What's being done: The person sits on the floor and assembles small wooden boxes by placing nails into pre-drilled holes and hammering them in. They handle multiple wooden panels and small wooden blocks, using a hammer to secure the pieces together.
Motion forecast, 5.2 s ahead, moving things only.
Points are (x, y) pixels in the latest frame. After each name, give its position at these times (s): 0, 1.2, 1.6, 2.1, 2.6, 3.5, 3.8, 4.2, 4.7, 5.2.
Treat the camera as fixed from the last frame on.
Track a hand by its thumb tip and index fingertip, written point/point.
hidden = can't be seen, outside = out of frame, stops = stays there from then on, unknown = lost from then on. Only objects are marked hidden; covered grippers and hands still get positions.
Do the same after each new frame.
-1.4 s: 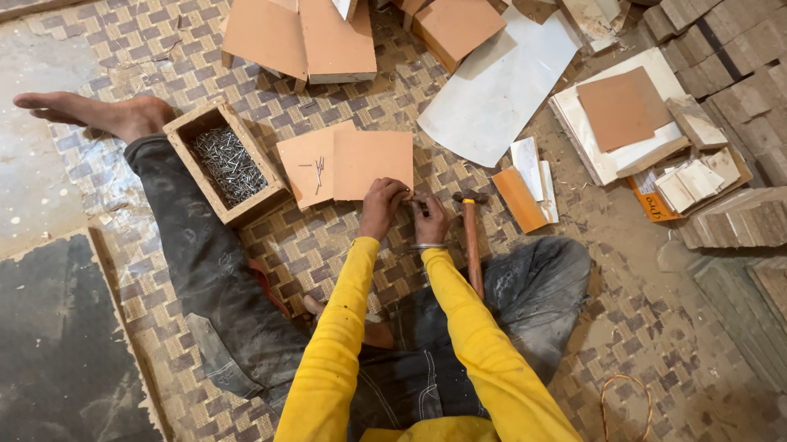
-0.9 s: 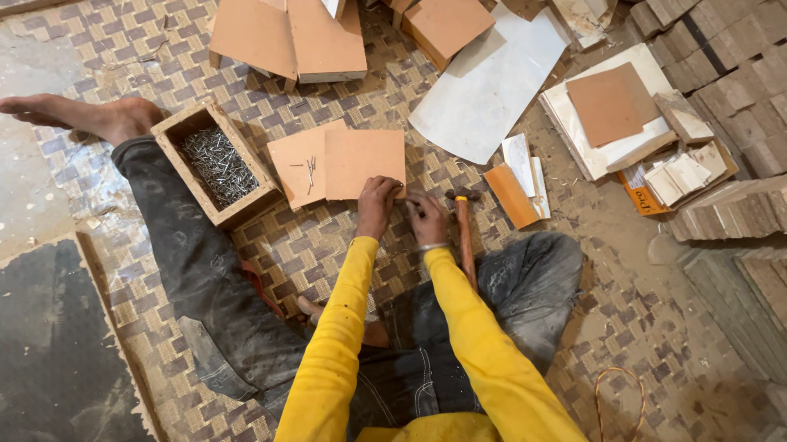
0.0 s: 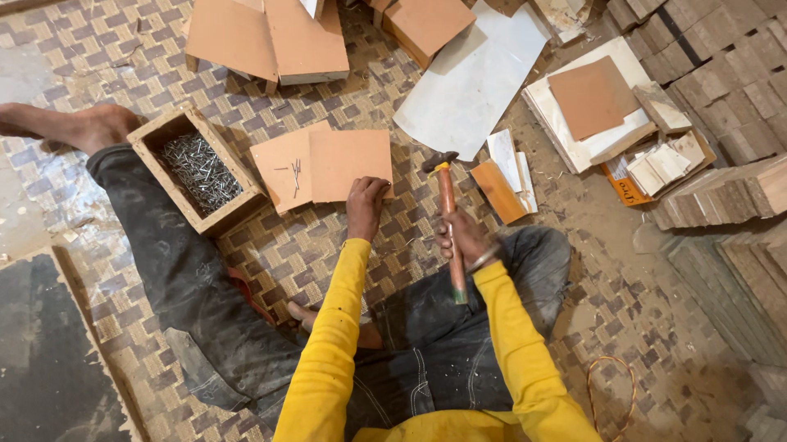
wooden-handled hammer: (450, 215) (421, 215) (422, 212) (419, 213) (421, 213) (427, 218) (423, 213) (420, 210) (441, 225) (441, 224)
left hand: (386, 187)/(385, 182) (384, 190)/(384, 183) (385, 189)/(385, 183) (385, 187)/(385, 183) (380, 188)/(376, 174) (384, 190)/(373, 166) (382, 187)/(373, 163) (386, 191)/(374, 165) (391, 197)/(382, 176) (388, 136)/(380, 119)
right hand: (444, 210)/(436, 213) (423, 218)/(422, 225) (423, 219)/(424, 222) (421, 219)/(427, 226) (423, 220)/(430, 222) (417, 219)/(429, 218) (417, 219)/(424, 219) (415, 218)/(422, 222) (435, 230)/(450, 230) (375, 164)/(389, 151)

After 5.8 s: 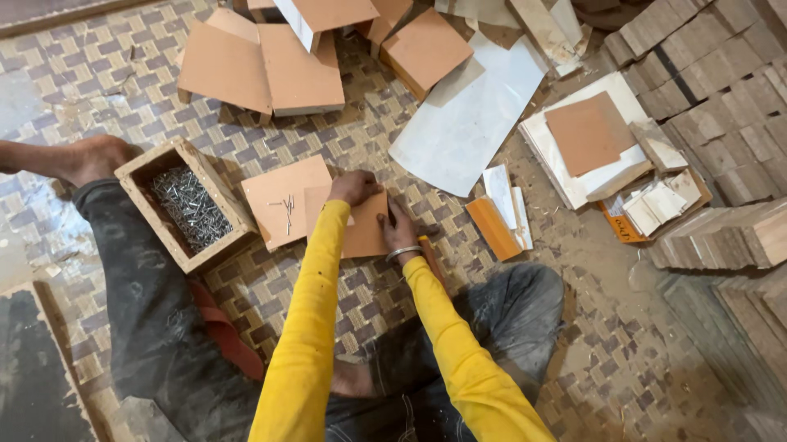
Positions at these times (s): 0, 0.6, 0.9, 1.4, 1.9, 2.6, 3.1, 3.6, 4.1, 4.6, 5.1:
wooden-handled hammer: (432, 260) (432, 260) (432, 260) (432, 260) (432, 260) (432, 260) (433, 259) (417, 221) (419, 217) (415, 221) (425, 219)
left hand: (387, 186)/(378, 182) (385, 186)/(377, 183) (354, 178)/(352, 170) (269, 202)/(269, 201) (383, 190)/(382, 184) stops
right hand: (375, 207)/(385, 186) (381, 200)/(386, 185) (382, 202)/(385, 188) (383, 202)/(386, 191) (387, 196)/(390, 191) (384, 208)/(387, 197) (424, 265)/(427, 259) (412, 217)/(420, 217) (416, 212)/(422, 209) stops

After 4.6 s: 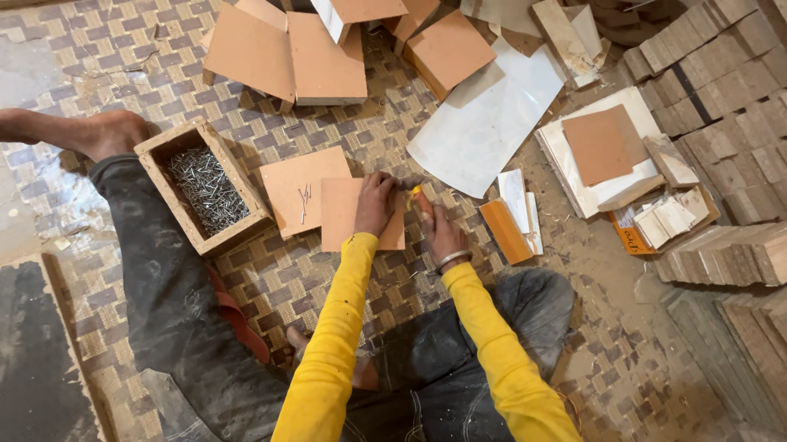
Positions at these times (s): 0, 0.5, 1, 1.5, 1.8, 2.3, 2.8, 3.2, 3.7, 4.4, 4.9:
wooden-handled hammer: (430, 219) (441, 217) (434, 219) (434, 215) (434, 206) (448, 209) (440, 206) (443, 212) (460, 237) stops
tan-topped partial wooden box: (363, 214) (363, 213) (362, 214) (362, 214) (362, 214) (362, 213) (362, 214) (361, 214) (362, 218) (399, 255) (400, 239)
left hand: (395, 190)/(396, 180) (396, 187)/(395, 180) (384, 191)/(383, 172) (384, 191)/(383, 174) (384, 193)/(381, 174) (385, 190)/(383, 175) (385, 191)/(383, 174) (388, 192)/(385, 173) (346, 241)/(334, 239) (378, 238)/(370, 225) (395, 288)/(381, 265)
right hand: (429, 213)/(433, 212) (432, 210)/(436, 209) (429, 210)/(435, 201) (429, 211)/(436, 206) (431, 207)/(439, 203) (435, 205)/(442, 192) (433, 205)/(440, 209) (434, 210)/(447, 201) (391, 200)/(395, 190) (422, 251)/(435, 216) (430, 249)/(427, 249)

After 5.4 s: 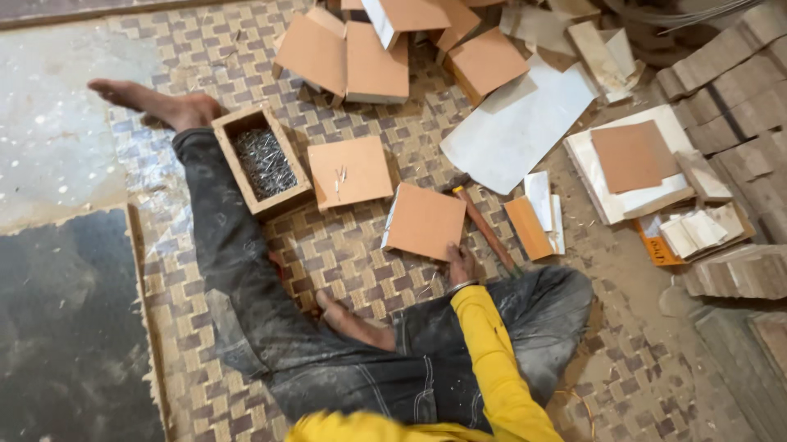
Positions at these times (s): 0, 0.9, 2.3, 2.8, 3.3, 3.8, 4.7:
wooden-handled hammer: (482, 223) (482, 223) (482, 223) (482, 223) (482, 223) (482, 223) (483, 253)
tan-topped partial wooden box: (425, 222) (425, 222) (427, 194) stops
orange wooden block: (528, 228) (528, 228) (528, 228) (528, 228) (528, 228) (519, 212) hidden
left hand: (436, 348)/(444, 324) (459, 347)/(475, 341) (424, 181)/(424, 175) (422, 186)/(431, 168) (371, 188)/(361, 159) (425, 213)/(444, 187) (424, 213)/(443, 186)
right hand: (449, 236)/(445, 241) (449, 240)/(446, 247) (457, 212)/(450, 209) (455, 216)/(451, 207) (454, 214)/(451, 204) (511, 219)/(521, 195) (476, 257)/(473, 248)

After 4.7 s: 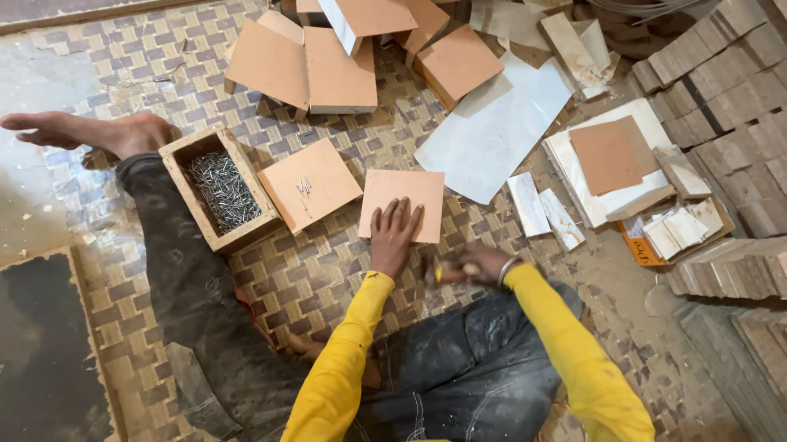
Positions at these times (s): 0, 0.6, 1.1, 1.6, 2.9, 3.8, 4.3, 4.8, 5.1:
wooden-handled hammer: (465, 271) (475, 286) stops
left hand: (400, 233)/(419, 204) (402, 235)/(420, 204) (411, 232)/(429, 204) (409, 236)/(431, 207) (408, 239)/(434, 208) (411, 240)/(440, 215) (412, 240)/(440, 215) (410, 238)/(440, 214) (418, 251)/(430, 217)
right hand: (459, 274)/(455, 264) (455, 240)/(470, 197) (432, 237)/(443, 218) (428, 244)/(448, 211) (444, 243)/(446, 229) (435, 243)/(447, 226) (438, 244)/(446, 228) (441, 244)/(446, 232) (438, 247)/(439, 233)

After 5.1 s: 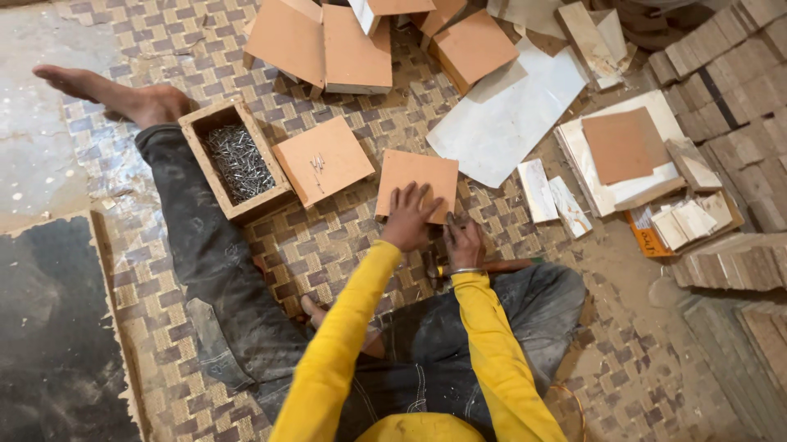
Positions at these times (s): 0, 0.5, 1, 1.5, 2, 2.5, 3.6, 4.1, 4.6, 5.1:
wooden-handled hammer: (480, 268) (480, 268) (480, 268) (480, 268) (480, 268) (480, 268) (487, 258) (514, 235) stops
left hand: (426, 230)/(439, 196) (330, 157)/(326, 157) (323, 154)/(323, 153) (318, 161)/(319, 158) (432, 213)/(434, 207) (446, 216)/(446, 212) stops
right hand: (446, 228)/(447, 214) (448, 231)/(447, 214) (448, 230)/(448, 214) (448, 232)/(447, 215) (452, 229)/(451, 216) (454, 230)/(456, 226) (460, 266)/(462, 251) (487, 224)/(486, 211) (481, 224)/(479, 210) (494, 220)/(492, 208)

